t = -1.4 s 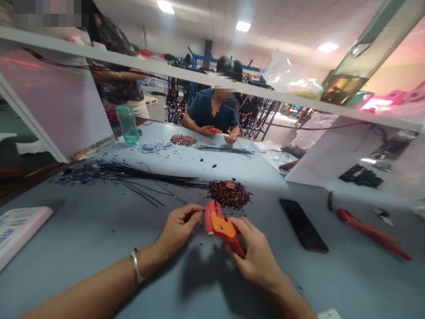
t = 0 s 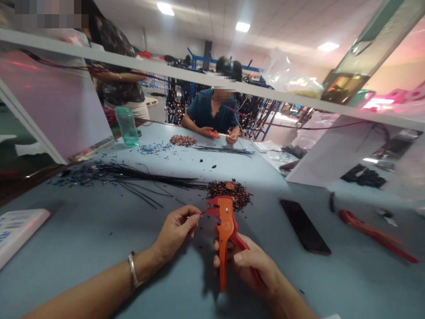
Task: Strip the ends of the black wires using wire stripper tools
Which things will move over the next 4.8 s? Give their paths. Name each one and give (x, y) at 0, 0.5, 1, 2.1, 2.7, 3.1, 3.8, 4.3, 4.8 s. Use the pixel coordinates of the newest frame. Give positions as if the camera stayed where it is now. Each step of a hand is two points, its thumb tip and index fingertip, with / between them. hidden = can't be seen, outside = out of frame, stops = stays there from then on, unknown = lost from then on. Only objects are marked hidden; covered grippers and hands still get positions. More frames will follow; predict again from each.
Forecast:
orange and red wire stripper: (226, 229) (225, 231) (225, 233) (225, 236) (224, 234) (221, 236) (232, 225) (228, 229) (226, 232)
right hand: (238, 261)/(223, 240) (236, 262)/(222, 249) (232, 260)/(219, 246) (227, 269)/(226, 266) (223, 260)/(222, 259) (216, 260)/(221, 262) (235, 254)/(226, 237) (234, 263)/(221, 244) (234, 273)/(218, 249)

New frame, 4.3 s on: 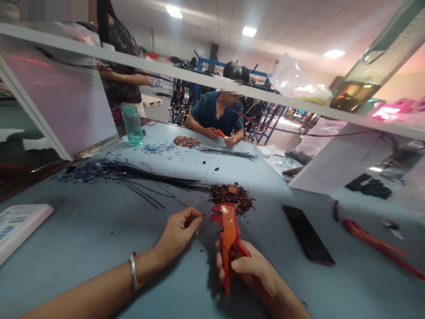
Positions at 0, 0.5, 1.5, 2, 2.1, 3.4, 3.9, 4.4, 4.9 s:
orange and red wire stripper: (230, 233) (228, 236) (238, 230) (215, 246) (217, 245) (218, 245) (218, 248) (216, 246) (217, 253)
left hand: (206, 219)/(205, 225) (205, 217)/(207, 220) (210, 223)/(210, 228) (218, 240)/(212, 240) (221, 242)/(216, 243) (218, 249)/(215, 253) (223, 255)/(220, 253) (220, 248)/(216, 244) (218, 251)/(217, 249)
right hand: (236, 268)/(222, 248) (236, 279)/(219, 253) (232, 257)/(227, 238) (230, 258)/(222, 231) (231, 258)/(223, 231) (233, 255)/(227, 253) (233, 250)/(228, 250) (232, 250)/(223, 232) (235, 245)/(226, 228)

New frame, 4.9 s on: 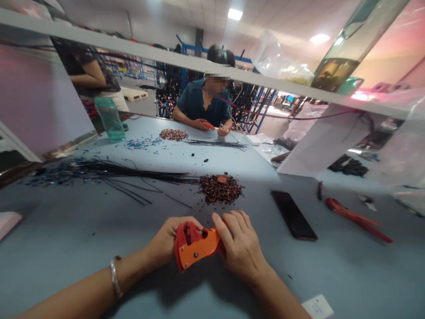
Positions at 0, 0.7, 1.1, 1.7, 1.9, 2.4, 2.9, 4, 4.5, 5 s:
orange and red wire stripper: (205, 245) (210, 246) (217, 226) (227, 215) (215, 237) (220, 219) (231, 208) (253, 218) (235, 220) (221, 213)
short black wire piece: hidden hidden hidden (189, 207) (187, 206) (183, 202) (186, 206) (197, 212) (195, 211) (194, 206)
left hand: (206, 242)/(206, 240) (211, 240)/(211, 246) (206, 226)/(206, 228) (194, 205)/(189, 218) (180, 198)/(180, 211) (185, 199)/(184, 211) (189, 200)/(188, 213) (198, 210)/(201, 218) (199, 213)/(200, 212) (194, 209)/(195, 205)
right hand: (223, 234)/(214, 219) (231, 241)/(227, 246) (230, 232)/(226, 227) (227, 239)/(221, 225) (231, 245)/(220, 227) (237, 226)/(231, 209) (241, 217)/(243, 203) (261, 232)/(263, 222) (238, 239)/(237, 224) (227, 240)/(212, 224)

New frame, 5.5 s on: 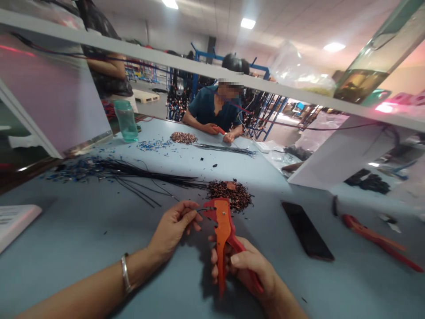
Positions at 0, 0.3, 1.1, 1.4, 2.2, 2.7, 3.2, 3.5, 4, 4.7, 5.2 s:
orange and red wire stripper: (224, 229) (224, 232) (225, 235) (225, 235) (225, 236) (226, 240) (226, 238) (225, 239) (226, 238) (227, 232) (208, 237)
left hand: (203, 212)/(202, 208) (204, 211)/(203, 206) (206, 215)/(206, 211) (208, 217)/(208, 214) (206, 218)/(208, 220) (206, 218)/(209, 221) (205, 219)/(208, 219) (205, 218)/(209, 220) (207, 220)/(211, 220) (204, 219)/(202, 212) (230, 269)/(232, 238)
right hand: (235, 263)/(217, 243) (235, 269)/(217, 245) (236, 273)/(218, 249) (234, 272)/(218, 253) (234, 278)/(218, 253) (232, 281)/(222, 262) (232, 281)/(220, 261) (228, 275)/(223, 262) (225, 274)/(224, 265) (224, 262)/(225, 255) (216, 269)/(209, 253)

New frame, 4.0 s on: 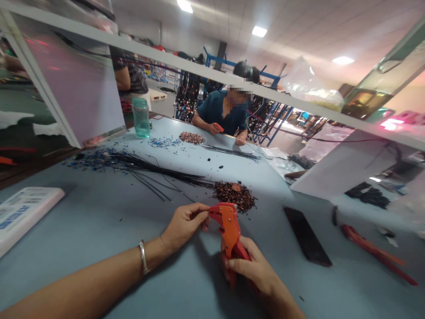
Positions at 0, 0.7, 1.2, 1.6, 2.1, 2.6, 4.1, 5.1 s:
orange and red wire stripper: (231, 233) (233, 228) (218, 231) (215, 227) (208, 223) (243, 219) (225, 230) (226, 234)
short black wire piece: (212, 212) hidden hidden hidden hidden (230, 197) (206, 209) (207, 211)
left hand: (214, 215)/(217, 216) (212, 214)/(210, 207) (236, 259)/(237, 234) (231, 253)/(233, 225) (225, 242)/(226, 219) (217, 213)/(218, 204) (212, 207)/(206, 221) (211, 206)/(206, 224)
right hand: (230, 265)/(228, 258) (229, 255)/(230, 249) (221, 261)/(216, 245) (220, 256)/(218, 244) (212, 248)/(211, 235) (229, 242)/(229, 238) (218, 248)/(217, 254) (216, 249)/(215, 261)

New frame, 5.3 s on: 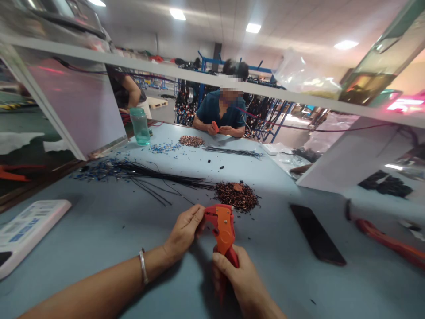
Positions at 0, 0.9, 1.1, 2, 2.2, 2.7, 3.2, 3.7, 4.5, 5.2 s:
orange and red wire stripper: (225, 236) (232, 229) (235, 227) (222, 252) (222, 252) (222, 252) (222, 252) (216, 254) (235, 230) (231, 234)
short black wire piece: (207, 214) (206, 210) (206, 210) (223, 233) (226, 238) (226, 234) (218, 220) (205, 209) (212, 215) (215, 223)
left hand: (210, 209)/(206, 226) (208, 207)/(207, 220) (210, 209)/(207, 220) (219, 235)/(225, 239) (223, 240)/(228, 244) (220, 236)/(223, 244) (215, 223)/(219, 227) (208, 209)/(208, 209) (212, 216)/(213, 221) (217, 226)/(217, 235)
right hand: (214, 252)/(218, 264) (224, 251)/(223, 248) (228, 248)/(226, 245) (241, 240)/(237, 231) (238, 240)/(234, 241) (243, 238)/(238, 243) (238, 245)/(233, 231) (233, 273)/(228, 251) (244, 260)/(230, 239) (234, 262)/(227, 251)

